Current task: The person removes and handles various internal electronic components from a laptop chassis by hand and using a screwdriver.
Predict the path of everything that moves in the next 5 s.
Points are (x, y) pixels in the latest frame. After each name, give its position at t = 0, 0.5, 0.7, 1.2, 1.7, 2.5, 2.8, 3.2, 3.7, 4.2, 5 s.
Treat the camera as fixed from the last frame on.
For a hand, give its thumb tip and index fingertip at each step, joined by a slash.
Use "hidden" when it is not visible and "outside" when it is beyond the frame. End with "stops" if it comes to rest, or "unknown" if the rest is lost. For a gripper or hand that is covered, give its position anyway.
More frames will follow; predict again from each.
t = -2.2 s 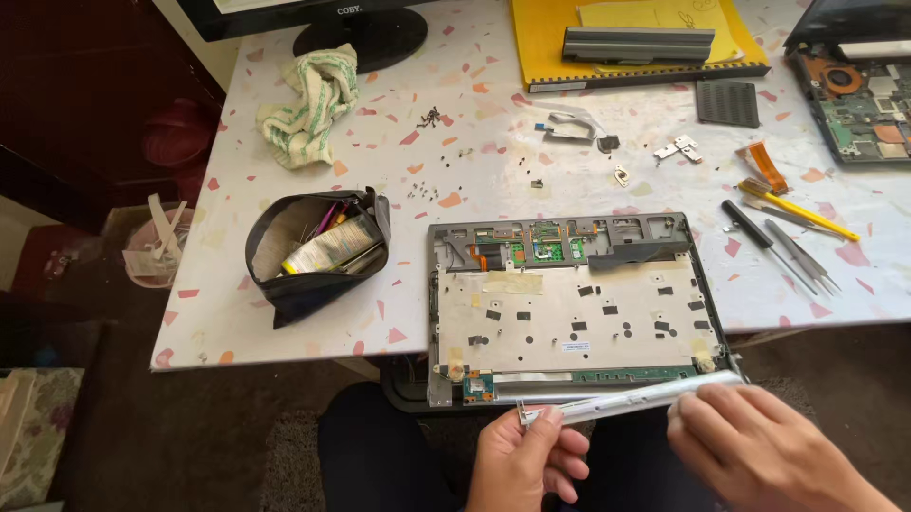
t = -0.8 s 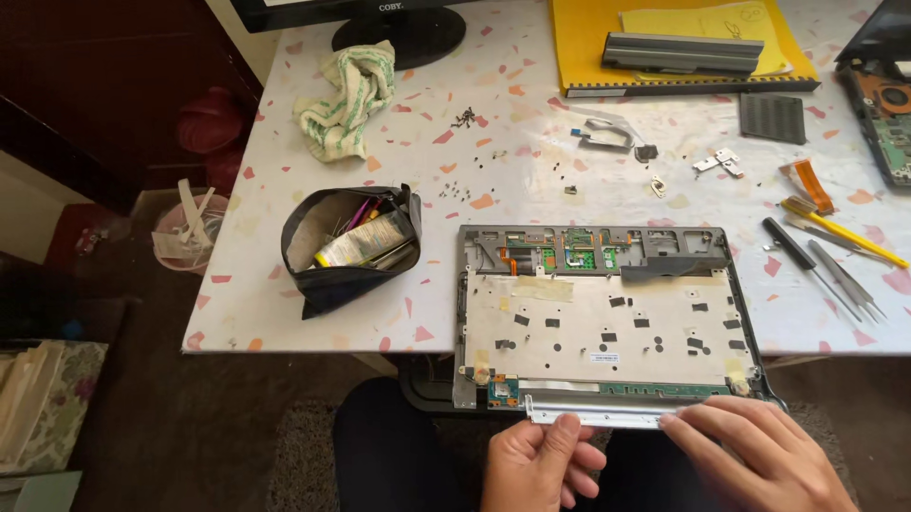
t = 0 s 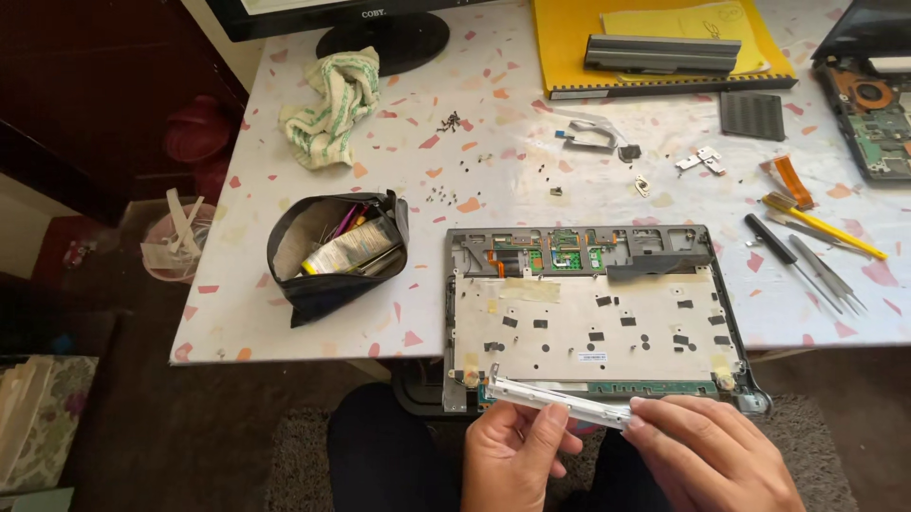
long silver metal bracket: (595, 410) (601, 400) (613, 396) (698, 374) (621, 391) (607, 387) (612, 391) (612, 393) (610, 398) (607, 398) (611, 391)
gray laptop top case with metal keyboard plate: (592, 316) (592, 316) (592, 316) (592, 316) (592, 316) (585, 315) (585, 317) (584, 318) (574, 321) (564, 323) (576, 322)
left hand: (562, 405)/(566, 417) (550, 403)/(562, 414) (569, 370)/(579, 371) (677, 374)/(680, 374) (573, 339)/(590, 332) (565, 422)/(566, 412) (581, 394)/(587, 390) (584, 388)/(583, 374) (607, 391)/(589, 366) (615, 387)/(586, 361) (619, 386)/(601, 364)
right hand: (643, 449)/(631, 423) (659, 437)/(648, 406) (638, 457)/(639, 414) (726, 399)/(719, 370) (726, 402)/(718, 382) (711, 396)/(705, 381) (709, 408)/(714, 378) (670, 435)/(666, 406) (814, 420)/(816, 397) (752, 390)/(771, 352) (699, 395)/(707, 390)

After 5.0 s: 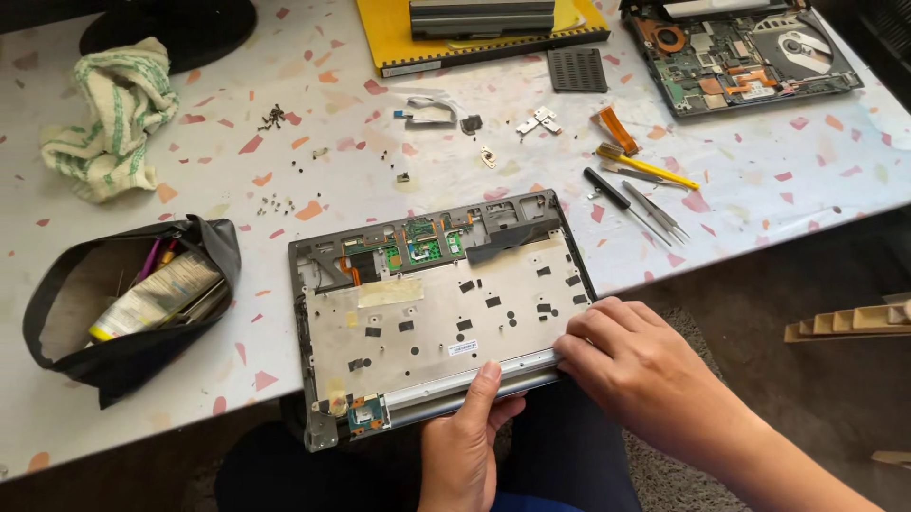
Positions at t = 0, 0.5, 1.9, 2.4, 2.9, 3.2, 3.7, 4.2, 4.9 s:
left hand: (492, 367)/(478, 346) (495, 369)/(481, 347) (485, 363)/(497, 353) (481, 374)/(476, 356) (469, 374)/(463, 351) (472, 375)/(462, 352) (473, 378)/(440, 345) (465, 370)/(446, 347) (468, 372)/(451, 342)
right hand: (558, 361)/(565, 354) (556, 369)/(557, 355) (552, 424)/(551, 381) (549, 357)/(547, 349) (531, 358)/(524, 333) (500, 371)/(500, 334) (495, 373)/(500, 342) (503, 367)/(506, 330) (529, 380)/(502, 422)

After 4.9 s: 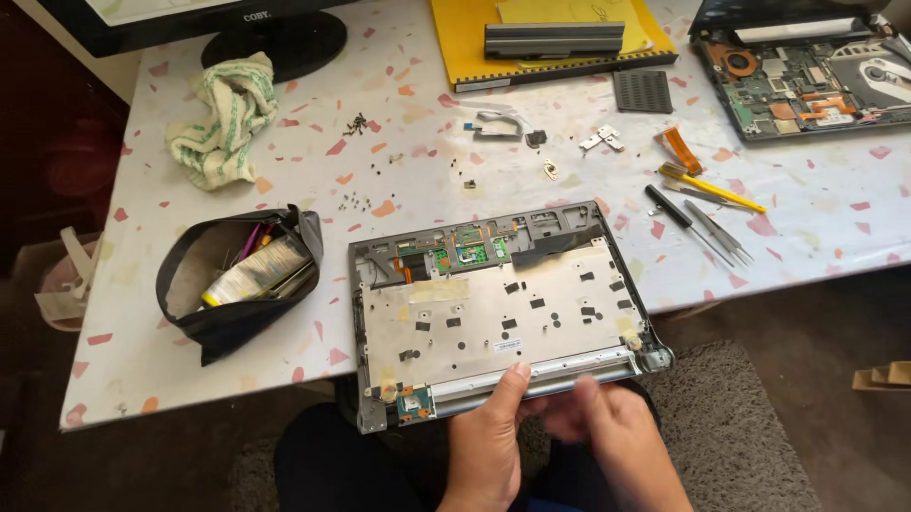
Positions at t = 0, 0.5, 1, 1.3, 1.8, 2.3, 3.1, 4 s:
long silver metal bracket: (530, 373) (529, 374) (525, 361) (524, 351) (526, 361) (523, 370) (520, 379) (527, 375)
left hand: (524, 368)/(506, 340) (502, 366)/(509, 339) (525, 398)/(525, 359) (523, 379)/(519, 354) (525, 369)/(502, 338) (512, 377)/(516, 365) (519, 403)/(526, 379) (517, 371)/(514, 359)
right hand: (581, 382)/(551, 422) (555, 383)/(541, 366) (554, 367)/(544, 351) (559, 356)/(545, 342) (563, 364)/(554, 354) (562, 371)/(549, 360) (565, 389)/(539, 377) (652, 363)/(634, 339)

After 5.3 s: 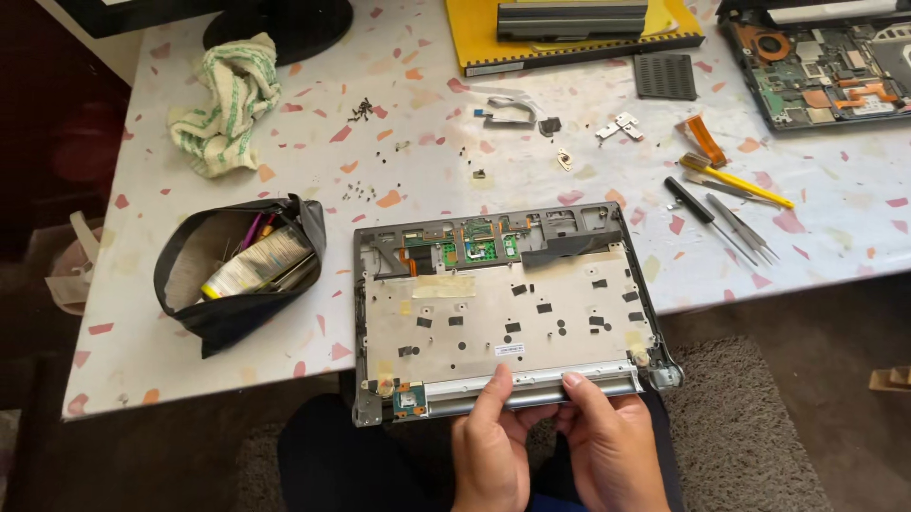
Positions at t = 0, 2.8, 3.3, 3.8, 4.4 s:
long silver metal bracket: (528, 378) hidden hidden (547, 390) (545, 390)
black-handled screwdriver: (703, 215) (534, 84) (605, 113) (790, 230) (768, 246)
right hand: (569, 377)/(576, 356) (499, 126)/(502, 116) (559, 154)/(558, 146) (727, 242)/(726, 240) (705, 250)/(708, 250)

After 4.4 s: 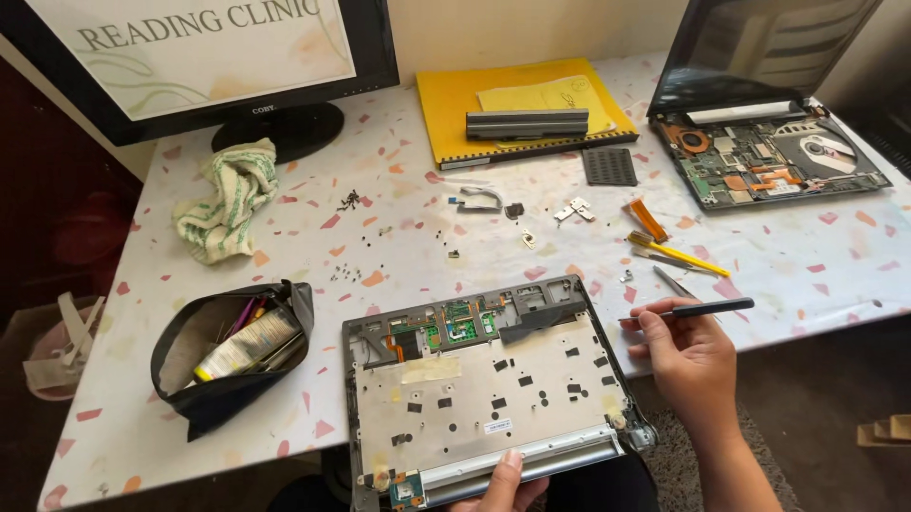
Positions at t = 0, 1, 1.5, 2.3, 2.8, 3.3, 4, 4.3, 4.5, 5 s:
long silver metal bracket: (517, 455) (527, 454) stops
gray laptop top case with metal keyboard plate: (481, 387) (495, 387) stops
black-handled screwdriver: (692, 310) (688, 302) (501, 202) (467, 215) (471, 213) (475, 211) (465, 224) (456, 226) (456, 226) (448, 223)
left hand: (512, 456)/(498, 448) (522, 452)/(528, 455) unknown
right hand: (646, 314)/(648, 314) (640, 304)/(639, 307) (471, 225)/(476, 220) (450, 236)/(448, 230) (456, 230)/(452, 228) (454, 229)/(454, 226) (459, 238)/(451, 234) (457, 237)/(450, 239) (457, 237)/(448, 238) (448, 237)/(446, 238)

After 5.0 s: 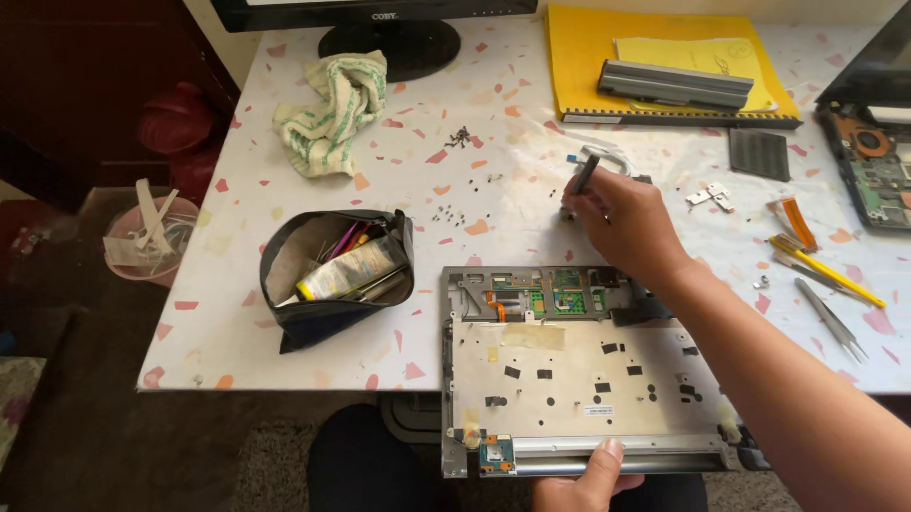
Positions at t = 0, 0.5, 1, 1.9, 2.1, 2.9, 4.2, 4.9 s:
black-handled screwdriver: (579, 183) (655, 160) (600, 183) (617, 206) (642, 230) (655, 212) (706, 443) (686, 439)
left hand: (615, 441)/(607, 432) (612, 443)/(597, 424) (612, 442)/(598, 424) (612, 439)/(587, 419) (612, 436)/(592, 416) (611, 436)/(601, 421) (611, 432)/(595, 419) (611, 436)/(592, 413)
right hand: (576, 199)/(573, 200) (621, 185)/(622, 186) (596, 199)/(592, 197) (613, 219)/(619, 227) (635, 243)/(641, 252) (641, 225)/(641, 218) (710, 449)/(696, 427) (687, 445)/(681, 431)

